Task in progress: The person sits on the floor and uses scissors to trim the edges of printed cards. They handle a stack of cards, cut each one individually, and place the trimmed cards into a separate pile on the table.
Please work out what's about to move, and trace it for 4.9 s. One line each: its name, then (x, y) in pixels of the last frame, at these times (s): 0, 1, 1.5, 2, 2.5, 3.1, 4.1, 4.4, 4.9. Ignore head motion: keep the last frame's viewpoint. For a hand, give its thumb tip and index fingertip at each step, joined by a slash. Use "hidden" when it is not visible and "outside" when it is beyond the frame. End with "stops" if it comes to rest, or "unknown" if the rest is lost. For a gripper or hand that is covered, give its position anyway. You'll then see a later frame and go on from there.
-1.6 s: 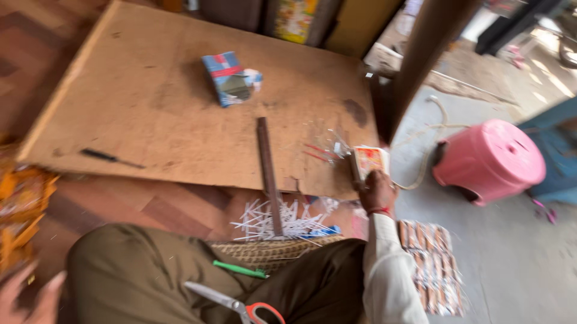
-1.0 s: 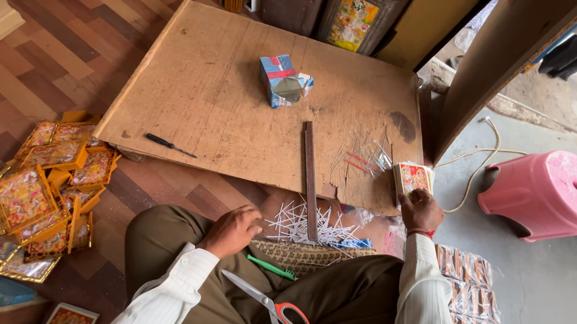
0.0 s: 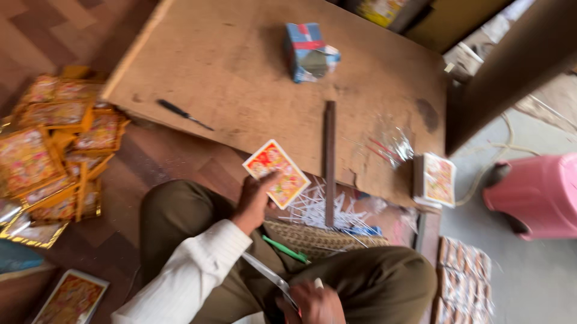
orange-handled scissors: (283, 286) (311, 258) (313, 261) (316, 261) (318, 257) (324, 259) (352, 234) (309, 257) (313, 256)
red and yellow printed deity card: (277, 175) (292, 195) (295, 199) (297, 200) (299, 198) (309, 209) (322, 210) (309, 181) (311, 187)
left hand: (280, 172)/(284, 175) (303, 208)/(301, 199) (306, 212)/(304, 202) (307, 213)/(307, 202) (309, 212)/(310, 202) (319, 224)/(317, 213) (314, 235)/(321, 230) (305, 205)/(310, 197) (311, 210)/(314, 200)
right hand: (284, 305)/(293, 295) (310, 299)/(296, 262) (306, 296)/(301, 261) (304, 295)/(303, 262) (300, 291)/(305, 263) (307, 288)/(310, 261) (324, 250)/(332, 238) (298, 300)/(293, 263) (294, 290)/(298, 259)

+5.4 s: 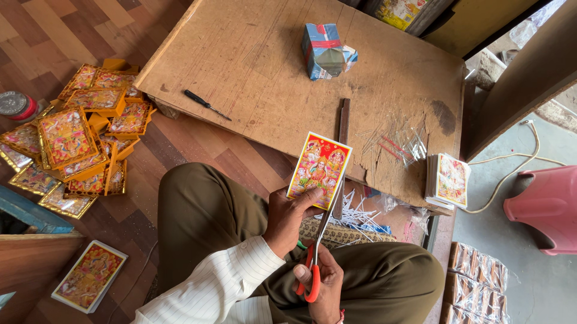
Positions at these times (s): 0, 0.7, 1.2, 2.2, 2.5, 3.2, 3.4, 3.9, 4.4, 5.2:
orange-handled scissors: (318, 239) (320, 240) (330, 240) (339, 246) (349, 241) (355, 226) (324, 240) stops
red and yellow printed deity card: (319, 171) (323, 172) (335, 187) (345, 202) (342, 200) (318, 191) (315, 175) (315, 179) (318, 181) (323, 182)
left hand: (317, 191)/(321, 182) (320, 190)/(324, 184) (329, 207)/(335, 202) (336, 221)/(343, 218) (334, 217)/(342, 212) (325, 205)/(327, 198) (322, 190)/(325, 185) (324, 194)/(327, 186) (327, 195)/(330, 188) (331, 195)/(332, 186)
right hand: (297, 266)/(305, 242) (292, 263)/(305, 243) (305, 261)/(316, 241) (316, 254)/(323, 239) (322, 252)/(330, 240) (327, 240)/(336, 228) (306, 274)/(308, 244) (301, 265)/(307, 245) (300, 262)/(309, 244) (300, 260)/(313, 243)

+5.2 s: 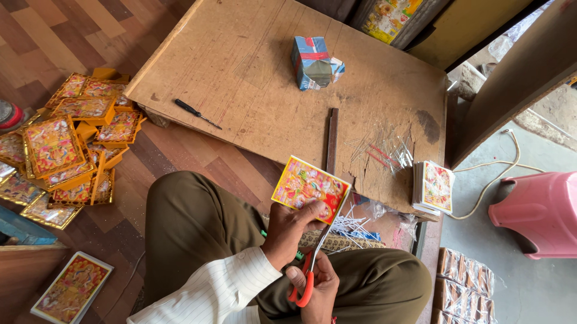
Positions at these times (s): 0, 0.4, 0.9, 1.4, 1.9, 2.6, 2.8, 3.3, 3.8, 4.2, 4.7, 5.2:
orange-handled scissors: (316, 248) (323, 250) (362, 230) (311, 247) (311, 247) (313, 248) (313, 248) (326, 245) (325, 246) (330, 248) (357, 240) (434, 175)
red and yellow printed deity card: (311, 190) (314, 200) (324, 213) (313, 181) (315, 184) (319, 184) (320, 184) (328, 199) (330, 200) (331, 209) (306, 183) (237, 120)
left hand: (319, 202)/(320, 194) (321, 213)/(323, 206) (309, 214)/(308, 219) (309, 195)/(315, 191) (312, 197)/(318, 193) (315, 198)/(321, 197) (316, 197)/(321, 197) (323, 213)/(329, 215) (324, 214)/(330, 216) (324, 224)/(332, 223) (299, 201)/(303, 199) (235, 136)/(216, 131)
right hand: (289, 268)/(302, 250) (296, 263)/(305, 251) (330, 238)/(343, 224) (292, 282)/(294, 253) (287, 273)/(294, 254) (286, 268)/(297, 252) (286, 269)/(297, 252) (301, 263)/(309, 245) (298, 260)/(309, 245) (307, 261)/(315, 242) (333, 245)/(345, 240) (425, 196)/(437, 187)

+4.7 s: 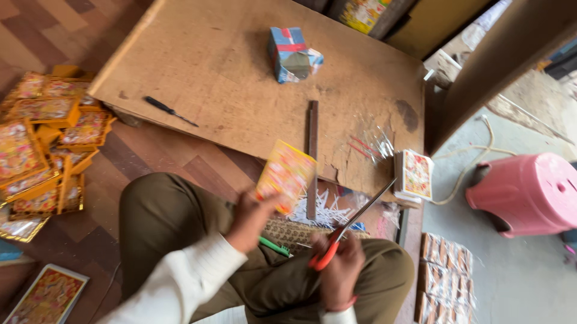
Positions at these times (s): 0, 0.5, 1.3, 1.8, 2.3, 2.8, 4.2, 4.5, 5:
orange-handled scissors: (341, 231) (414, 162) (428, 172) (350, 209) (313, 230) (300, 233) (301, 232) (302, 232) (308, 231)
red and yellow printed deity card: (286, 176) (214, 116) stops
red and yellow printed deity card: (417, 175) (417, 175) (413, 166) (339, 164) (287, 170) (282, 170) (283, 170) (285, 170) (290, 178)
left hand: (282, 196)/(286, 194) (213, 132)/(192, 127) (232, 142)/(229, 141) (319, 197)/(321, 196) (291, 183)/(294, 175) (291, 184)/(295, 178) (294, 186)/(296, 179) (295, 186)/(297, 179) (299, 192)/(303, 186)
right hand: (317, 238)/(330, 232) (406, 184)/(417, 174) (410, 189)/(424, 180) (346, 206)/(349, 197) (296, 257)/(299, 232) (279, 261)/(284, 238) (276, 253)/(284, 239) (276, 253)/(284, 238) (284, 252)/(292, 236)

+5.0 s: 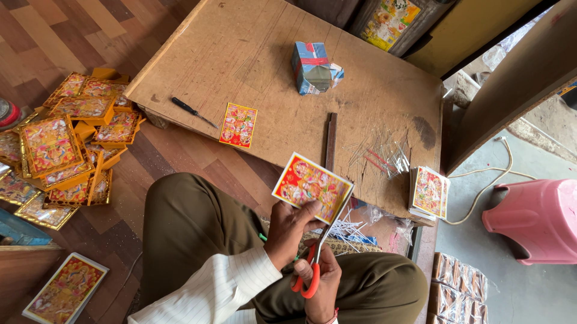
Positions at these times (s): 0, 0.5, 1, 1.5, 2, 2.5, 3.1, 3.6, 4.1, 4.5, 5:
orange-handled scissors: (321, 240) (325, 241) (344, 240) (358, 230) (311, 243) (311, 245) (312, 247) (320, 243) (322, 246) (322, 246) (359, 232)
red and yellow printed deity card: (312, 187) (315, 194) (313, 195) (317, 200) (314, 182) (313, 184) (314, 184) (320, 197) (325, 200) (324, 204) (322, 208)
left hand: (315, 201)/(319, 195) (319, 208)/(325, 203) (314, 210)/(320, 203) (313, 207)/(317, 206) (309, 188)/(313, 187) (309, 191)/(313, 189) (309, 190)/(313, 188) (316, 201)/(321, 199) (320, 206)/(324, 204) (319, 209)/(324, 208) (313, 217)/(320, 210)
right hand: (297, 259)/(305, 244) (300, 256)/(307, 246) (315, 251)/(325, 239) (328, 240)/(336, 234) (290, 275)/(294, 253) (289, 272)/(294, 253) (287, 267)/(295, 253) (295, 262)/(304, 247) (298, 257)/(307, 248) (298, 259)/(306, 248) (327, 243)/(339, 232)

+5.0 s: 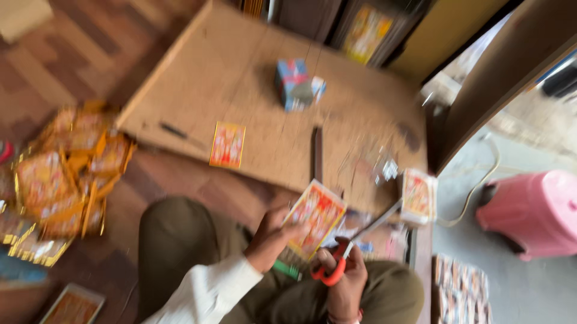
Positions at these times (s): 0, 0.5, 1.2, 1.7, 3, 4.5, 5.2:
orange-handled scissors: (353, 239) (369, 208) (311, 230) (284, 244) (293, 243) (337, 213) (294, 241)
red and yellow printed deity card: (314, 219) (317, 193) (278, 180) (265, 187) (274, 187) (299, 202) (285, 176)
left hand: (306, 227)/(312, 220) (290, 196)/(301, 192) (285, 195)/(286, 193) (274, 199)/(277, 197) (284, 199)/(287, 196) (295, 211)/(300, 208) (283, 186)/(287, 186)
right hand: (323, 253)/(334, 241) (340, 212)/(352, 202) (292, 255)/(295, 240) (267, 274)/(270, 257) (271, 266)/(277, 254) (309, 228)/(320, 214) (276, 269)/(281, 251)

